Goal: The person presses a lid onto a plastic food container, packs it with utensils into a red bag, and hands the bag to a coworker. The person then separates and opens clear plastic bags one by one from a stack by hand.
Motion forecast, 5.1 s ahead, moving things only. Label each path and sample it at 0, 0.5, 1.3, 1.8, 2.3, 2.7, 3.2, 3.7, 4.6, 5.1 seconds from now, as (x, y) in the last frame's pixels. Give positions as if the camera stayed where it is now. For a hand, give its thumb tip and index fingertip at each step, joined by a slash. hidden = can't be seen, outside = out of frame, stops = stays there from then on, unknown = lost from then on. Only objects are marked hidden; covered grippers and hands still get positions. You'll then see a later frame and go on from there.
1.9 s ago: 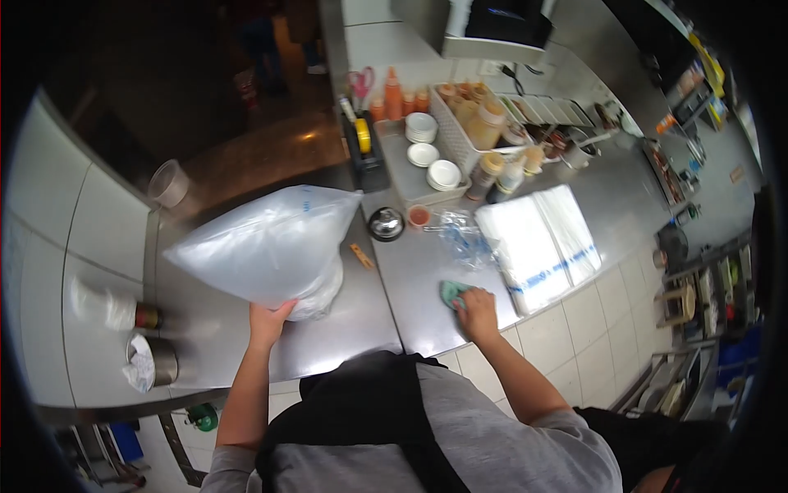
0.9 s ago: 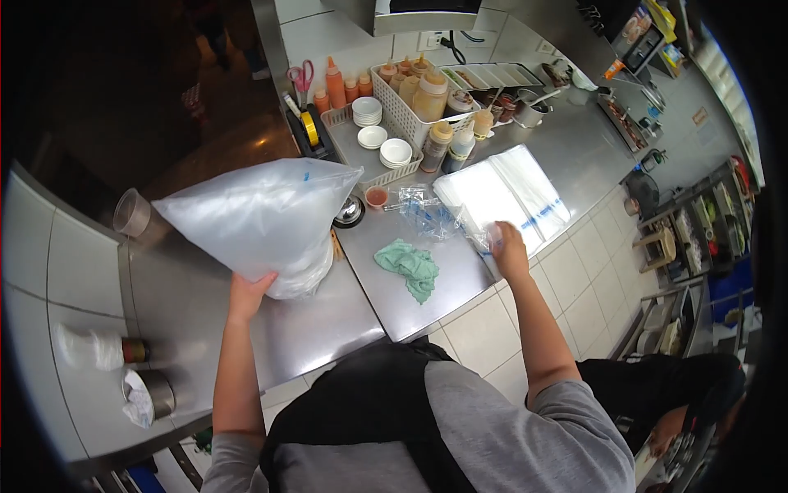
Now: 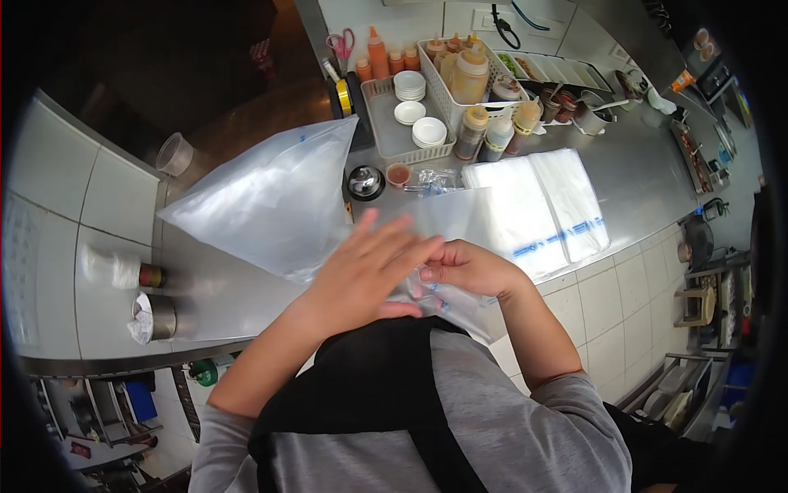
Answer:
clear plastic bag with blue print: (449, 265) (394, 270) (369, 293) (345, 285) (341, 290) (344, 292) (321, 290) (313, 249) (297, 214) (302, 240)
left hand: (401, 275)/(409, 249) (357, 237)/(359, 236) (336, 271)/(341, 265) (327, 278)/(320, 260) (326, 290)/(317, 273) (320, 275)/(318, 256) (308, 324)/(317, 316) (210, 216)/(218, 213) (265, 217)/(278, 211) (273, 285)/(286, 276)
right hand: (425, 273)/(408, 274) (494, 272)/(503, 249) (440, 242)/(458, 209) (366, 259)/(351, 245) (372, 249)/(366, 253) (361, 239)/(358, 237) (336, 213)/(344, 226) (304, 143)/(308, 151) (318, 212)/(320, 192) (325, 272)/(325, 263)

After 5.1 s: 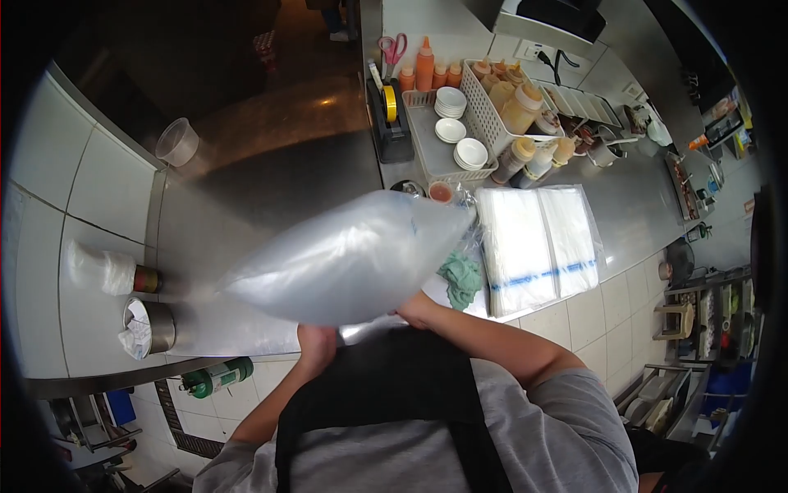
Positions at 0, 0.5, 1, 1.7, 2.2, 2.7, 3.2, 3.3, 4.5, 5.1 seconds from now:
clear plastic bag with blue print: (351, 256) (334, 237) (343, 235) (343, 235) (343, 235) hidden hidden hidden hidden hidden
clear plastic bag with blue print: hidden hidden (547, 267) (558, 378) outside (345, 248) (339, 250) (342, 254) (348, 259) (348, 259)
clear plastic bag with blue print: hidden hidden hidden hidden hidden hidden hidden hidden (541, 287) (476, 386)
left hand: (309, 302)/(321, 292) (306, 305)/(308, 298) (453, 331)/(463, 309) (479, 314)/(474, 273) (231, 456)/(254, 454) (307, 281)/(312, 275) (300, 278)/(309, 274) (300, 295)/(309, 289) (456, 340)/(454, 321) (458, 338)/(455, 306)
right hand: (373, 291)/(369, 280) (458, 284)/(467, 264) (528, 267)/(522, 271) (501, 278)/(496, 285) (537, 229)/(519, 249) (380, 228)/(380, 217) (390, 240)/(389, 229) (387, 263)/(386, 249) (518, 279)/(509, 284) (472, 309)/(470, 303)

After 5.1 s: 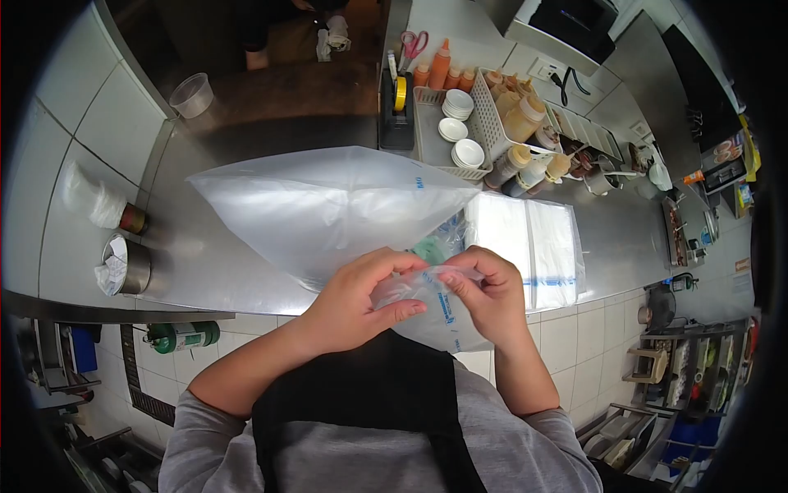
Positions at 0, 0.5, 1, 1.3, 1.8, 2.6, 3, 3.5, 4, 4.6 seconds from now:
clear plastic bag with blue print: (431, 308) (28, 259) (320, 216) (325, 211) (331, 218) (335, 211) (335, 211) (335, 211) hidden hidden
clear plastic bag with blue print: hidden hidden hidden hidden hidden (480, 302) (465, 314) (431, 333) (335, 280) (326, 202)
left hand: (423, 299)/(425, 264) (144, 393)/(176, 388) (283, 241)/(287, 233) (296, 222)/(302, 219) (287, 269)/(286, 263) (439, 319)/(438, 292) (438, 315)/(432, 286) (388, 383)/(391, 375) (237, 169)/(246, 176) (300, 217)/(306, 216)
right hand: (441, 275)/(441, 270) (525, 240)/(503, 254) (376, 221)/(378, 217) (366, 203)/(368, 198) (369, 252)/(365, 252) (465, 299)/(443, 315) (469, 299)/(468, 290) (517, 266)/(504, 274) (424, 167)/(423, 165) (373, 209)/(376, 199)

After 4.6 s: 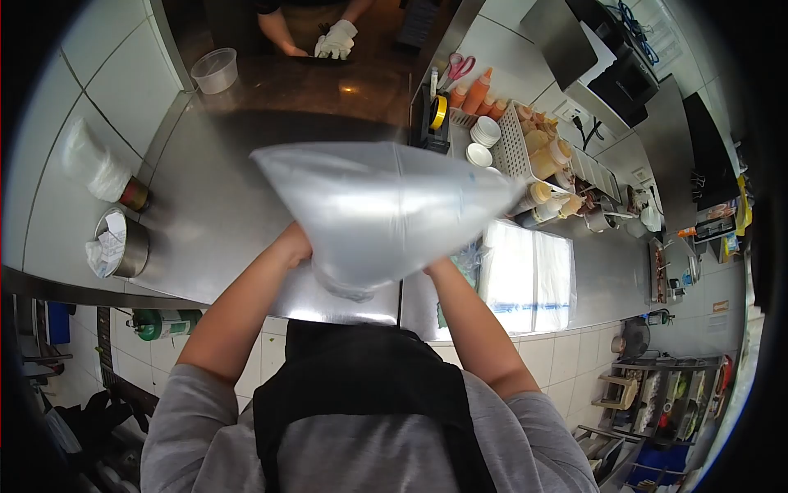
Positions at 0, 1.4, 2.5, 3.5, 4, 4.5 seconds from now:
clear plastic bag with blue print: (376, 216) (404, 223) (404, 223) (404, 223) hidden hidden
clear plastic bag with blue print: hidden (509, 277) (480, 340) (441, 410) (394, 279) (388, 216)
left hand: (337, 224)/(339, 223) (395, 335)/(388, 334) (476, 337)/(485, 307) (352, 469)/(349, 438) (332, 230)/(337, 227) (346, 222)/(349, 216)
right hand: (406, 225)/(407, 214) (490, 308)/(496, 298) (500, 311)/(501, 309) (613, 307)/(586, 322) (440, 218)/(436, 208) (407, 208)/(408, 195)

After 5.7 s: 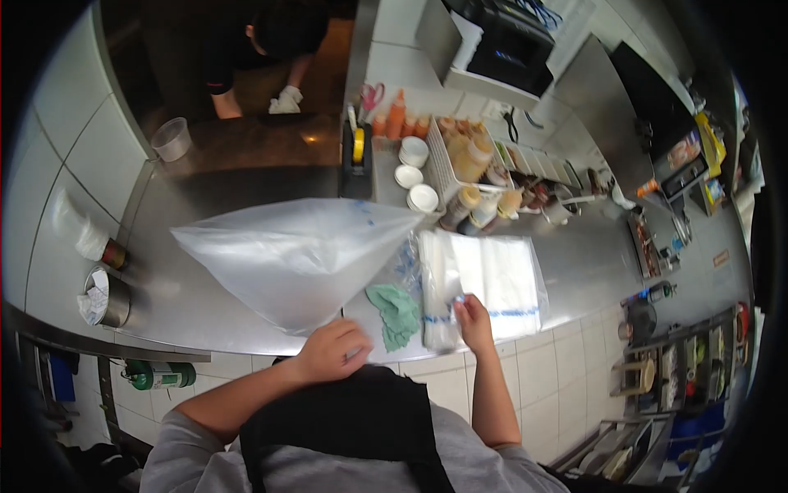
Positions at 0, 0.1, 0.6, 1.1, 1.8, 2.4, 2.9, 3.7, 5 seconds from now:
clear plastic bag with blue print: (451, 286) (450, 306) (378, 359) (285, 337) (305, 331) (300, 346) (239, 299) (327, 293) (334, 293)
left hand: (369, 349)/(366, 348) (418, 345)/(436, 331) (331, 379)/(333, 370) (286, 345)/(280, 326) (292, 338)/(295, 311) (277, 351)/(282, 351) (125, 273)/(127, 261) (243, 255)/(252, 243) (268, 315)/(276, 311)
right hand: (455, 304)/(455, 307) (446, 318)/(443, 320) (398, 316)/(400, 301) (393, 289)/(396, 272) (319, 325)/(322, 323) (302, 315)/(319, 325) (373, 220)/(376, 221) (332, 232)/(326, 226) (331, 318)/(333, 303)

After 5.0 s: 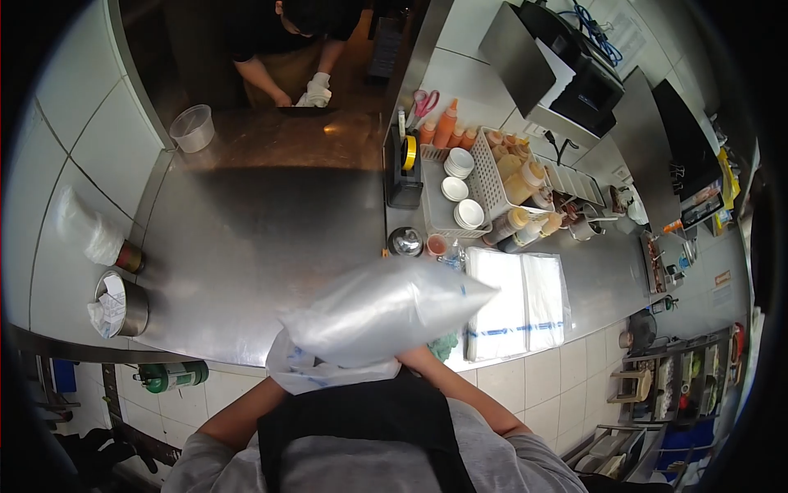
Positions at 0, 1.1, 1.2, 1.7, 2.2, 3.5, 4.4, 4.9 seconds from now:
clear plastic bag with blue print: (323, 372) (439, 422) (446, 425) (442, 450) (367, 431) (388, 326) (376, 265) (376, 265)
clear plastic bag with blue print: hidden hidden hidden hidden hidden (286, 366) (383, 384) (433, 378)
left hand: (315, 332)/(323, 326) (405, 398)/(439, 384) (409, 412)/(439, 409) (414, 426)/(439, 432) (179, 431)/(172, 429) (307, 332)/(322, 331) (341, 364)/(339, 343) (409, 370)/(445, 349)
right hand: (384, 336)/(385, 319) (461, 396)/(464, 384) (466, 384)/(463, 381) (447, 403)/(460, 387) (550, 300)/(518, 295) (413, 330)/(405, 327) (448, 329)/(457, 324) (452, 372)/(451, 357)

